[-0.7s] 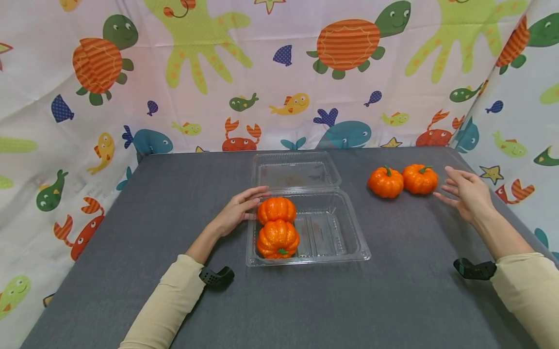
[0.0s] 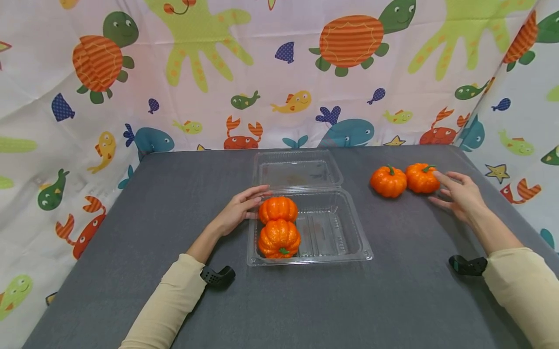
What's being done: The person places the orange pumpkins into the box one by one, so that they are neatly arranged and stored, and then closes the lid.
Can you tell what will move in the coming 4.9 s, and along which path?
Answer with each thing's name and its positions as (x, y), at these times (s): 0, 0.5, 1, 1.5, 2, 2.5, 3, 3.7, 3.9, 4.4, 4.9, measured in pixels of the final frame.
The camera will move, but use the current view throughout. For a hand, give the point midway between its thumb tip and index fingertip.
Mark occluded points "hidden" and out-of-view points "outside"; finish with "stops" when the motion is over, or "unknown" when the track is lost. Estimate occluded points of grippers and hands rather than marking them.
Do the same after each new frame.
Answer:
small orange pumpkin: (423, 178) (423, 178) (422, 177) (422, 177) (421, 177) (427, 174) (430, 161) (412, 159) (410, 159) (398, 162) (380, 168)
right hand: (440, 171) (436, 172) (432, 172) (430, 172) (427, 171) (433, 168) (437, 157) (418, 155) (415, 156) (405, 157) (389, 163)

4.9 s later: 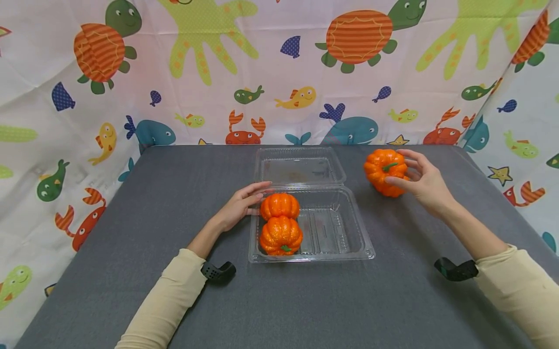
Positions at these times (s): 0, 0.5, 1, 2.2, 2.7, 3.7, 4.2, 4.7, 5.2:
small orange pumpkin: (385, 168) (371, 173) (355, 179) (328, 192) (317, 200) (318, 204) stops
right hand: (394, 163) (378, 169) (363, 175) (333, 189) (323, 196) (321, 202) (322, 203) (323, 201) (329, 197)

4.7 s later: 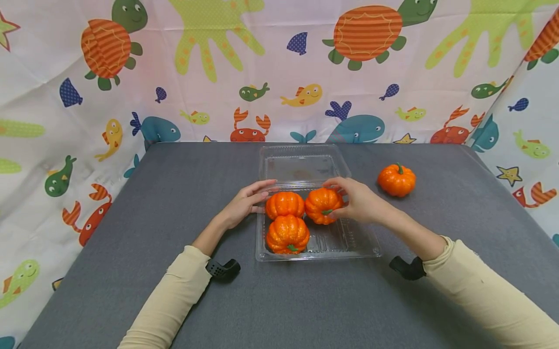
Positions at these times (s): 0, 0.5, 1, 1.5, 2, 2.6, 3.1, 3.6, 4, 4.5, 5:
right hand: (329, 200) (335, 195) (343, 181) (359, 166) (377, 158) (425, 141) (441, 146) (437, 152) (424, 158) (412, 170) (404, 174)

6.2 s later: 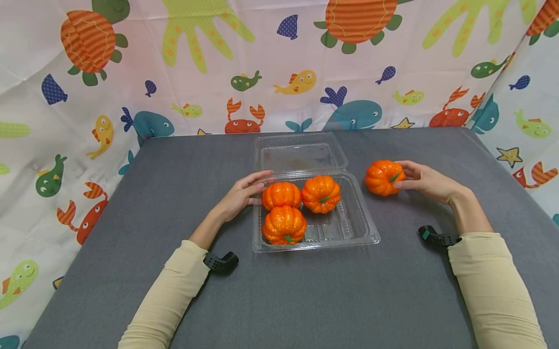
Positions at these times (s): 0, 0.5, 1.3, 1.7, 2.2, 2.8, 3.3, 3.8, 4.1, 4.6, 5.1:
small orange pumpkin: (384, 177) (392, 174) (399, 163) (399, 159) (399, 156) (392, 156) (383, 158) (379, 160) (374, 164) (366, 173) (359, 188)
right hand: (392, 175) (398, 171) (406, 161) (406, 156) (406, 155) (400, 155) (391, 157) (387, 159) (382, 163) (374, 171) (364, 185)

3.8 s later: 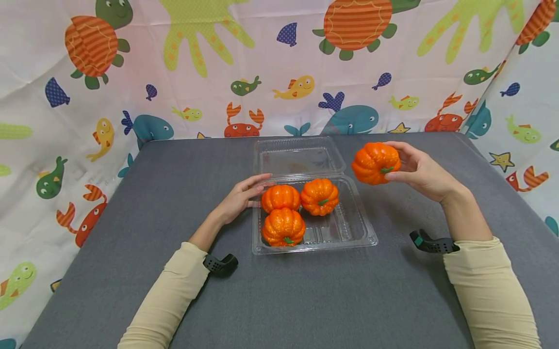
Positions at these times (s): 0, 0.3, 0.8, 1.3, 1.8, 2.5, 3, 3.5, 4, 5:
small orange pumpkin: (376, 163) (371, 167) (363, 176) (357, 190) (346, 200) (332, 212) (327, 220) (326, 222) stops
right hand: (383, 162) (379, 166) (371, 174) (361, 187) (351, 196) (337, 208) (330, 216) (329, 218) (330, 221) (333, 221)

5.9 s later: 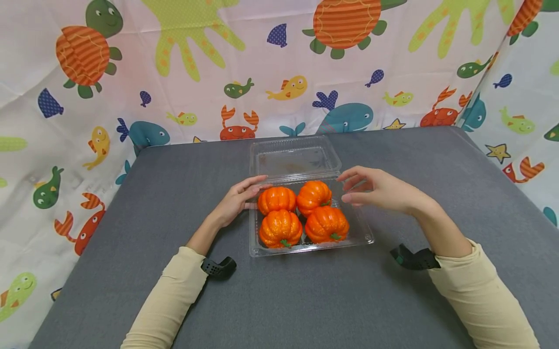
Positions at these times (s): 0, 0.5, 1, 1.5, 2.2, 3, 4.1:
clear plastic clamshell box: (304, 195) (304, 195) (304, 195) (304, 195) (306, 195) (307, 191) (310, 207)
left hand: (265, 182) (259, 177) (255, 177) (258, 178) (258, 179) (258, 177) (253, 185)
right hand: (342, 190) (360, 162) (358, 164) (354, 170) (349, 173) (351, 174) (354, 179)

